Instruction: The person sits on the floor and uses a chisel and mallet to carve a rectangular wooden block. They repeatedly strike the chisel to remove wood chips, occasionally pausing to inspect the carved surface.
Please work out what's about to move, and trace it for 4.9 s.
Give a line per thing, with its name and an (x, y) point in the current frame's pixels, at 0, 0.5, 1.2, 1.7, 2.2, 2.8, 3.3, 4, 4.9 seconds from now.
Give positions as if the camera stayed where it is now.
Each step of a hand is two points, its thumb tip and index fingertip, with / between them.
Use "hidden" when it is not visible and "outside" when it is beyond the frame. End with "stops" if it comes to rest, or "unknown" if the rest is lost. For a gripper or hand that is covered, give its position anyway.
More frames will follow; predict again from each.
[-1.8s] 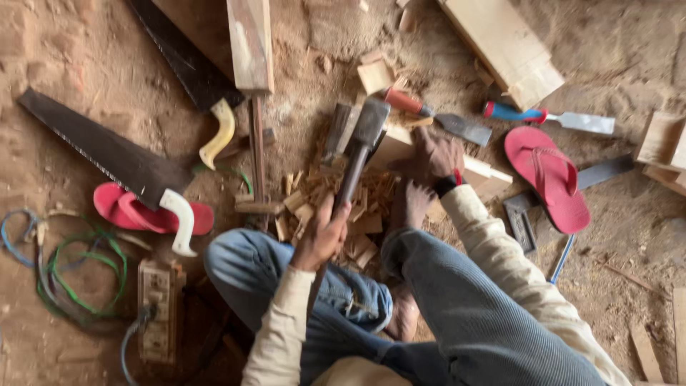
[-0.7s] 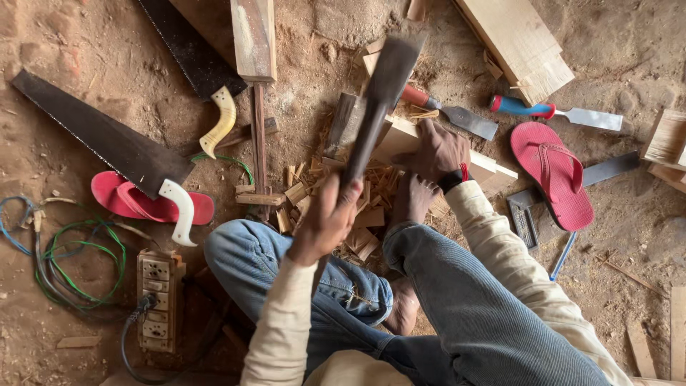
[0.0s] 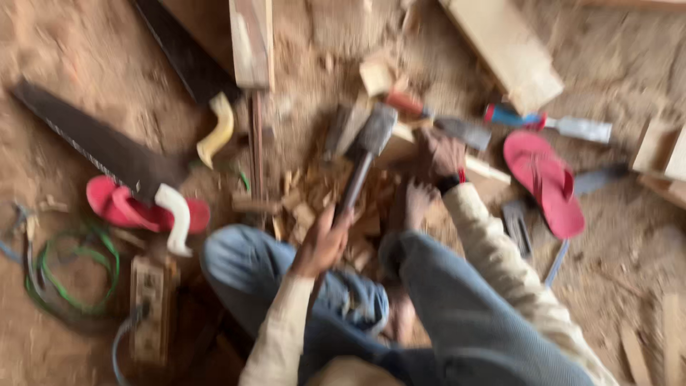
long-handled metal adze: (352, 193) (325, 195) (328, 195) (331, 196) (329, 198) (321, 198) (316, 196) (321, 190) (339, 166)
rectangular wooden block with notched ends: (439, 161) (434, 163) (436, 158) (436, 158) (448, 160) (448, 172) (431, 171) (432, 166) (443, 155)
left hand: (351, 205)/(357, 207) (329, 209)/(328, 212) (332, 211)/(333, 215) (335, 213)/(335, 220) (334, 217)/(333, 225) (325, 219)/(329, 218) (318, 215)/(321, 223) (323, 210)/(329, 212) (337, 221)/(347, 213)
right hand: (399, 163)/(416, 131) (368, 172)/(376, 139) (430, 100)/(436, 109) (531, 199)/(553, 192) (513, 199)/(528, 185) (394, 143)/(400, 123) (392, 174)/(412, 153) (395, 178)/(416, 154) (394, 166)/(430, 145)

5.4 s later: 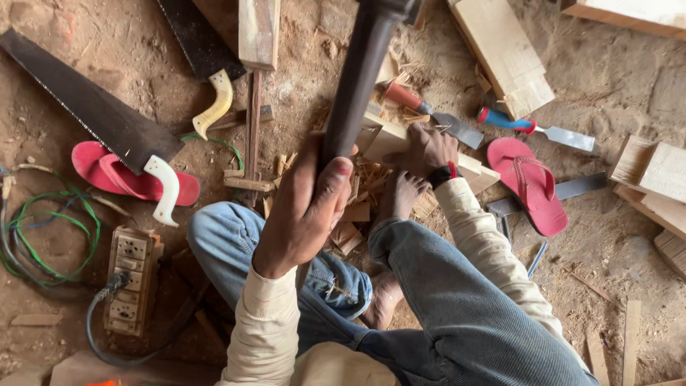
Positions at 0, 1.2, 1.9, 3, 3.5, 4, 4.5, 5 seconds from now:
long-handled metal adze: (343, 118) (336, 75) (303, 82) (347, 134) (322, 158) (333, 159) (349, 148) (335, 126)
left hand: (334, 176)/(342, 170) (311, 154)/(326, 143) (281, 145)/(298, 143) (338, 155)/(344, 165) (320, 172)/(324, 183) (332, 178)/(332, 183) (348, 160)/(356, 171) (337, 154)/(340, 155)

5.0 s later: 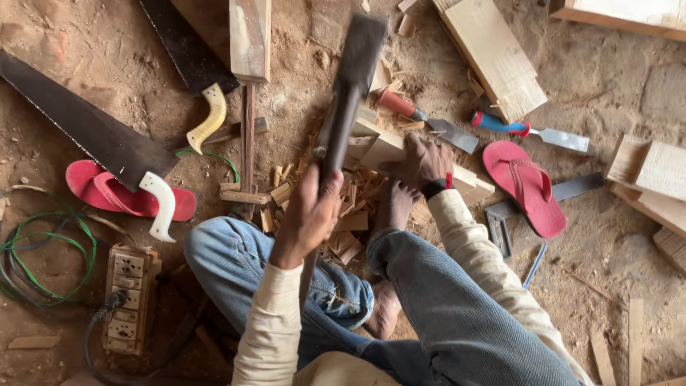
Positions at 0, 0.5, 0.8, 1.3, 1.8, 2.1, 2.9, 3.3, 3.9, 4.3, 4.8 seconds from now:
long-handled metal adze: (336, 148) (337, 164) (318, 113) (310, 94) (331, 130) (345, 148) (344, 185) (342, 146) (353, 147) (334, 169) (347, 192)
left hand: (339, 175)/(341, 175) (344, 172)/(346, 186) (310, 167)/(320, 167) (300, 152)/(314, 151) (327, 160)/(335, 165) (343, 172)/(346, 178) (344, 201)/(345, 197) (335, 180)/(341, 184) (348, 180)/(347, 183) (333, 194)/(337, 198) (350, 206)/(346, 189)

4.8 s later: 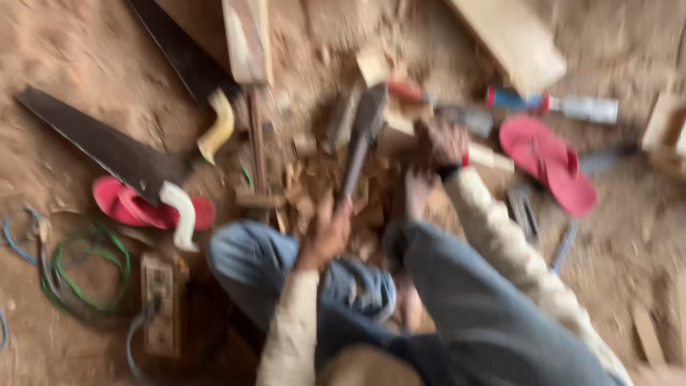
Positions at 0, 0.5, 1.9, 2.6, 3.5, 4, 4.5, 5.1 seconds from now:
long-handled metal adze: (350, 180) (353, 180) (331, 189) (356, 150) (384, 145) (370, 145) (367, 157) (360, 174)
rectangular wooden block with notched ends: (439, 150) (437, 153) (427, 143) (437, 152) (440, 161) (440, 163) stops
left hand: (354, 195)/(350, 178) (357, 193)/(363, 191) (333, 204)/(333, 210) (354, 181)/(357, 185) (377, 182)/(377, 182) (365, 176)/(370, 176) (363, 186)/(367, 188) (360, 193)/(356, 203)
right hand: (394, 144)/(424, 126) (395, 155)/(420, 134) (403, 143)/(430, 114) (392, 159)/(421, 140) (394, 163)/(422, 144) stops

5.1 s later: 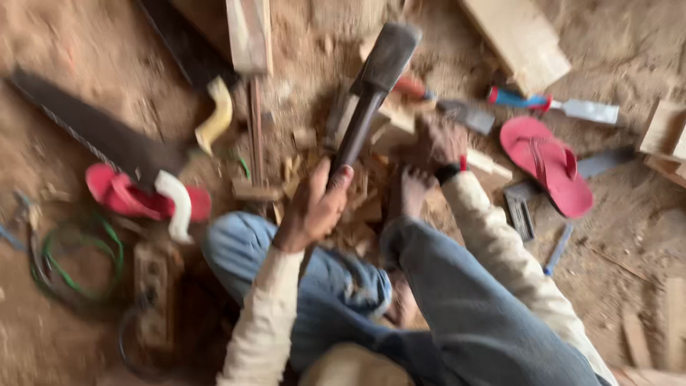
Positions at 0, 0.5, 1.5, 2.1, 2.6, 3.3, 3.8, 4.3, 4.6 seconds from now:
long-handled metal adze: (349, 150) (348, 159) (346, 137) (346, 158) (343, 138) (349, 166) (354, 142) (348, 140) (336, 179)
left hand: (348, 170)/(344, 182) (354, 170)/(353, 182) (342, 167)/(347, 172) (348, 169)/(352, 181) (339, 169)/(345, 176) (352, 173)/(356, 180) (352, 161)/(353, 176) (344, 166)/(346, 177) (335, 195)/(338, 200)
right hand: (391, 148)/(420, 131) (389, 155)/(416, 130) (386, 156)/(419, 143) (387, 158)/(418, 141) (388, 154)/(419, 138) (390, 150)/(421, 132) (388, 150)/(420, 131) (387, 151)/(417, 130) (394, 149)/(416, 117)

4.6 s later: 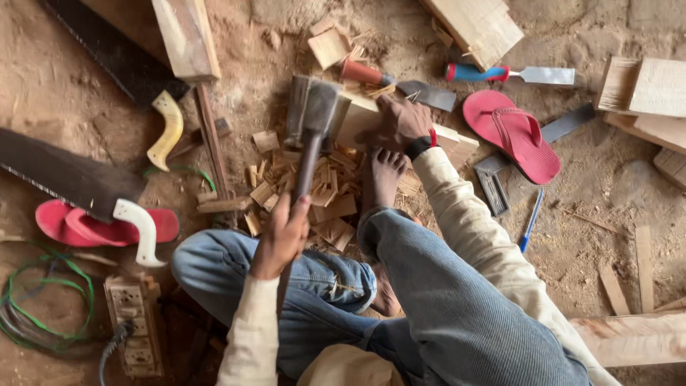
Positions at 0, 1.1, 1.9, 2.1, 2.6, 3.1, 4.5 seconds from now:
long-handled metal adze: (303, 182) (284, 235) (273, 294) (273, 294) (273, 294) (273, 294) (270, 235)
rectangular wooden block with notched ends: (399, 129) (431, 155) (435, 250) (434, 279) (426, 278) (416, 291) (417, 108)
left hand: (305, 200)/(311, 203) (293, 236)/(279, 228) (337, 266)/(333, 258) (350, 286)/(339, 282) (352, 294)/(348, 284) (333, 294)/(313, 304) (303, 224)/(273, 193)
right hand: (364, 139)/(382, 101) (425, 164)/(417, 142) (601, 263)/(594, 188) (602, 294)/(582, 215) (580, 281)/(543, 206) (546, 257)/(507, 195) (345, 106)/(351, 63)

